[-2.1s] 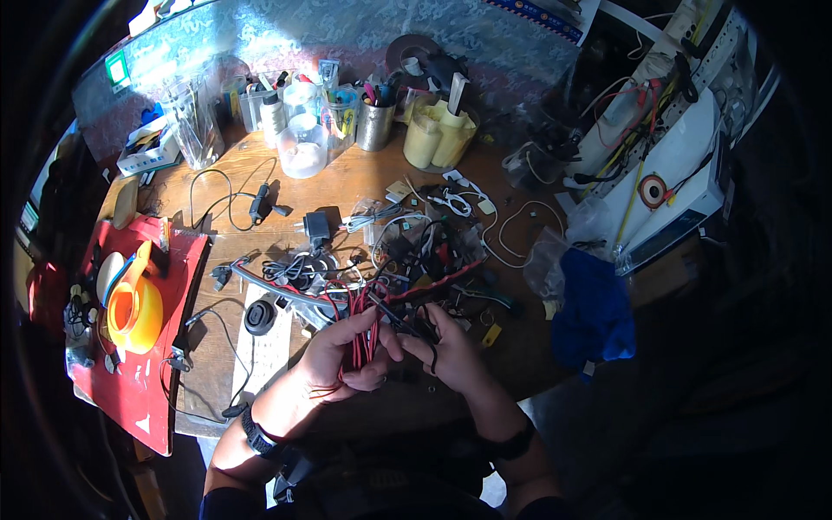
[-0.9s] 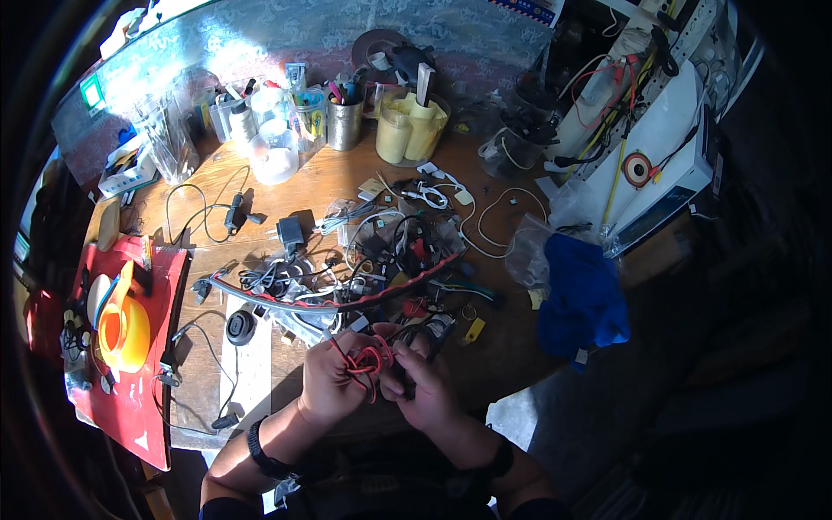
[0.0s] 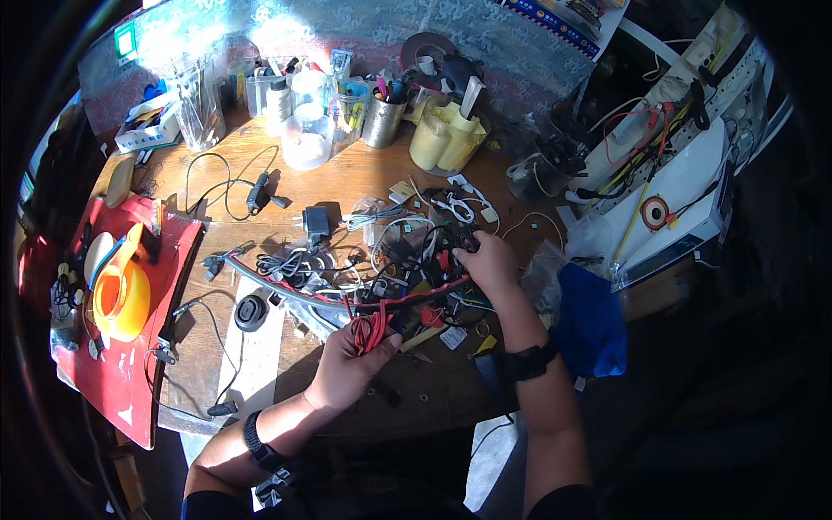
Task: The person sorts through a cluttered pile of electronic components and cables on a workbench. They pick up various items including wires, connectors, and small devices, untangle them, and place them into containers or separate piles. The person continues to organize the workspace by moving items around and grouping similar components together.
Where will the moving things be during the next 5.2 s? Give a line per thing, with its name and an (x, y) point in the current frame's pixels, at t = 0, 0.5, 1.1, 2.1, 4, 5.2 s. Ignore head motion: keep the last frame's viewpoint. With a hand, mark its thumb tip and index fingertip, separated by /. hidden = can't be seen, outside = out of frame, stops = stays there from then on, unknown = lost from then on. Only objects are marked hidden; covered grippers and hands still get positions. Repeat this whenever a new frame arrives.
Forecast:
red wire bundle: (370, 329) (372, 324) (367, 320) (402, 328) (421, 348) (436, 361)
small coiled black cable: (465, 242) (498, 262) (529, 272) (418, 356) (446, 361) hidden
left hand: (400, 339)/(397, 343) (397, 334)/(401, 335) (392, 327)/(399, 333) (413, 366)/(411, 336) (414, 361)/(402, 350) (424, 370)/(418, 368)
right hand: (460, 251)/(469, 243) (479, 264)/(480, 259) (512, 278)/(518, 281) (395, 346)/(396, 337) (436, 359)/(439, 348) (427, 401)/(418, 387)

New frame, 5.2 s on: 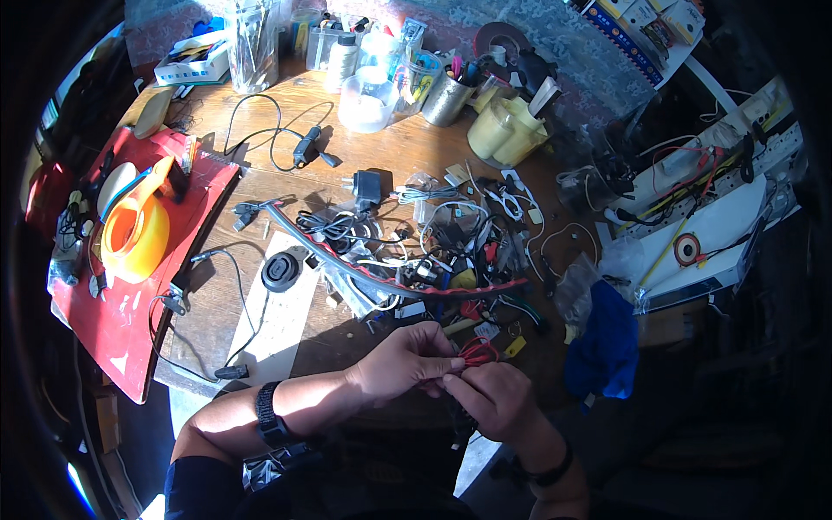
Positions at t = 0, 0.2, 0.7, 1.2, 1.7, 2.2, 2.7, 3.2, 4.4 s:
red wire bundle: (473, 354) (471, 359) (467, 350) (464, 332) (462, 328) (452, 324) (457, 312) (452, 424) (510, 356)
small coiled black cable: hidden hidden hidden (479, 387) (482, 373) (484, 359) (486, 345) hidden (508, 386)
left hand: (460, 361)/(451, 358) (455, 357)/(450, 359) (448, 362)/(449, 358) (446, 342)/(448, 335) (448, 345)/(448, 336) (444, 337)/(438, 327) (446, 342)/(447, 299) (449, 403)/(452, 415) outside
right hand: (457, 394)/(452, 379) (460, 393)/(450, 376) (461, 384)/(456, 367) (465, 373)/(466, 347) (467, 365)/(456, 345) (469, 350)/(464, 333) (456, 341)/(455, 342) (464, 355)/(436, 332) (521, 356)/(512, 361)

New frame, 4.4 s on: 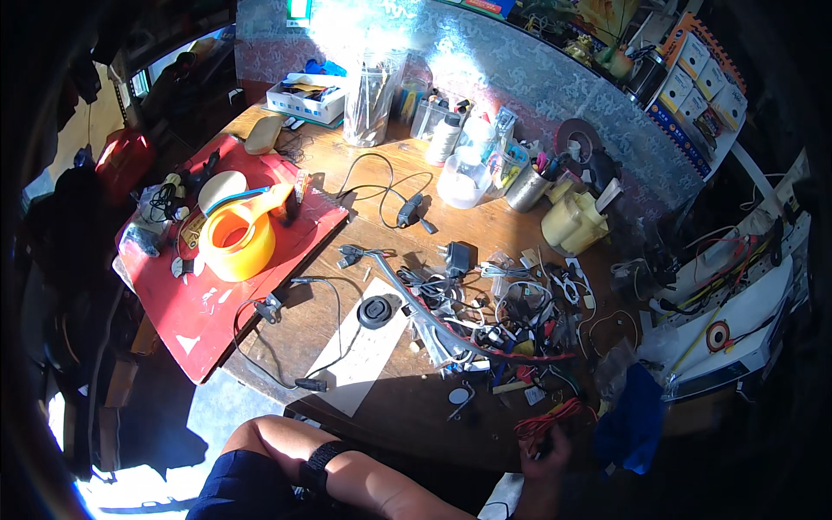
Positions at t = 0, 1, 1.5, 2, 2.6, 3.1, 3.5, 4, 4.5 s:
red wire bundle: (549, 419) (538, 410) (520, 411) (531, 384) (663, 285) (649, 263) (649, 260) hidden hidden
small coiled black cable: (542, 445) (531, 437) (529, 437) (545, 414) (681, 308) (662, 258) (656, 257) stops
short dark cable with plug: (351, 255) (368, 255) (491, 408) hidden hidden hidden hidden hidden hidden
left hand: outside (357, 256)/(354, 245) (492, 408)/(479, 392) (537, 396)/(544, 389) (532, 386)/(537, 364) (520, 383)/(523, 377) (519, 382)/(522, 380) (521, 394)/(522, 390) (510, 370)/(512, 367)
right hand: (558, 420)/(549, 423) (544, 416)/(545, 413) (525, 419)/(526, 405) (528, 405)/(529, 389) (666, 301)/(667, 295) (653, 267)/(658, 258) (661, 265)/(653, 254) (652, 259)/(648, 247) (652, 259)/(650, 248)

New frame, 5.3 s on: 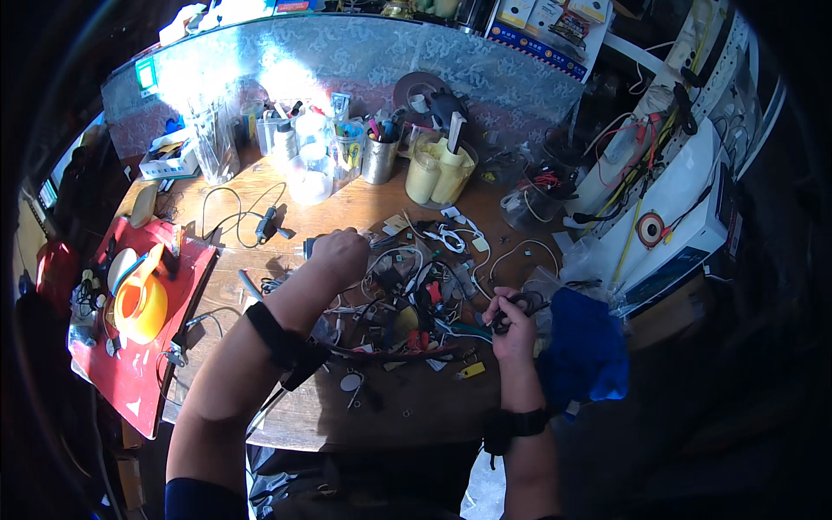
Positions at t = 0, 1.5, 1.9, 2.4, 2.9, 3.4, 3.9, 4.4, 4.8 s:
red wire bundle: (546, 179) (546, 179) (540, 166) stops
small coiled black cable: (515, 309) (507, 299) (508, 299) (500, 299) (499, 300) (498, 299) (497, 299) (498, 299) (509, 299)
left hand: (359, 265)/(356, 258) (527, 184)/(527, 171) (533, 162)/(527, 158) (535, 162)/(523, 153) (533, 173)/(520, 167) (528, 180)/(511, 169) (516, 178)/(510, 164) (520, 175)/(514, 160) (515, 178)/(510, 167)
right hand: (501, 299)/(498, 291) (491, 294)/(488, 290) (492, 293)/(488, 289) (485, 296)/(480, 293) (483, 297)/(478, 293) (482, 296)/(475, 293) (480, 296)/(474, 294) (482, 296)/(476, 293) (493, 294)/(486, 291)

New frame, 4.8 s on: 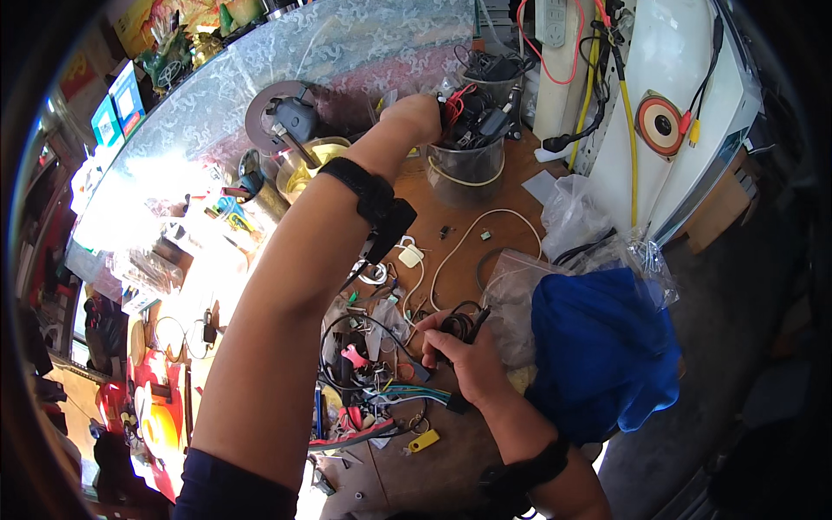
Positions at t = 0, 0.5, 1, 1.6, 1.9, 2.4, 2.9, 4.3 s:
small coiled black cable: (462, 326) (474, 314) (475, 318) (357, 419) (410, 369) (354, 351) (308, 279) (216, 335)
long gray strip with red backing: hidden (296, 445) (296, 445) (271, 433) (287, 350) (270, 296) (278, 275) (306, 253)
black power adapter with bundled cord: hidden hidden hidden (235, 353) (235, 353) (235, 353) (235, 353) (221, 365)
left hand: (435, 137)/(426, 125) (377, 296)/(386, 277) (314, 359)/(322, 344) (123, 492)/(122, 473) (176, 477)/(184, 474) (225, 424)/(227, 416) (226, 420)/(229, 410) (205, 404)/(208, 401)
right hand: (431, 331)/(424, 328) (449, 315)/(440, 312) (455, 311)/(447, 307) (368, 433)/(351, 423) (387, 376)/(389, 358) (331, 363)/(338, 335) (313, 298)/(294, 278) (198, 325)/(205, 312)

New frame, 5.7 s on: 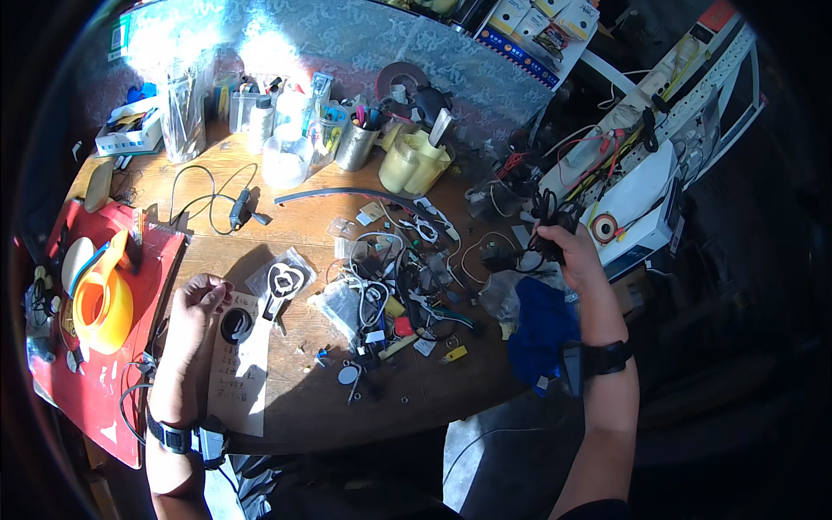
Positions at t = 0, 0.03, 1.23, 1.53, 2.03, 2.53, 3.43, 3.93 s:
small coiled black cable: (549, 243) (549, 244) (544, 168) (532, 172) (548, 163) (545, 201) (492, 339) (484, 351)
black power adapter with bundled cord: (502, 261) (503, 260) (525, 180) stops
left hand: (223, 287)/(228, 293) (223, 287)/(228, 294) (216, 309)/(219, 310) (212, 311)/(216, 313) (221, 303)/(224, 307) (221, 293)/(225, 301) (270, 324)/(268, 306) (254, 277)/(251, 253)
right hand: (542, 227)/(536, 219) (545, 227)/(539, 220) (538, 171)/(547, 165) (532, 181)/(533, 168) (543, 166)/(549, 157) (538, 204)/(542, 198) (511, 318)/(503, 317) (491, 331)/(487, 331)

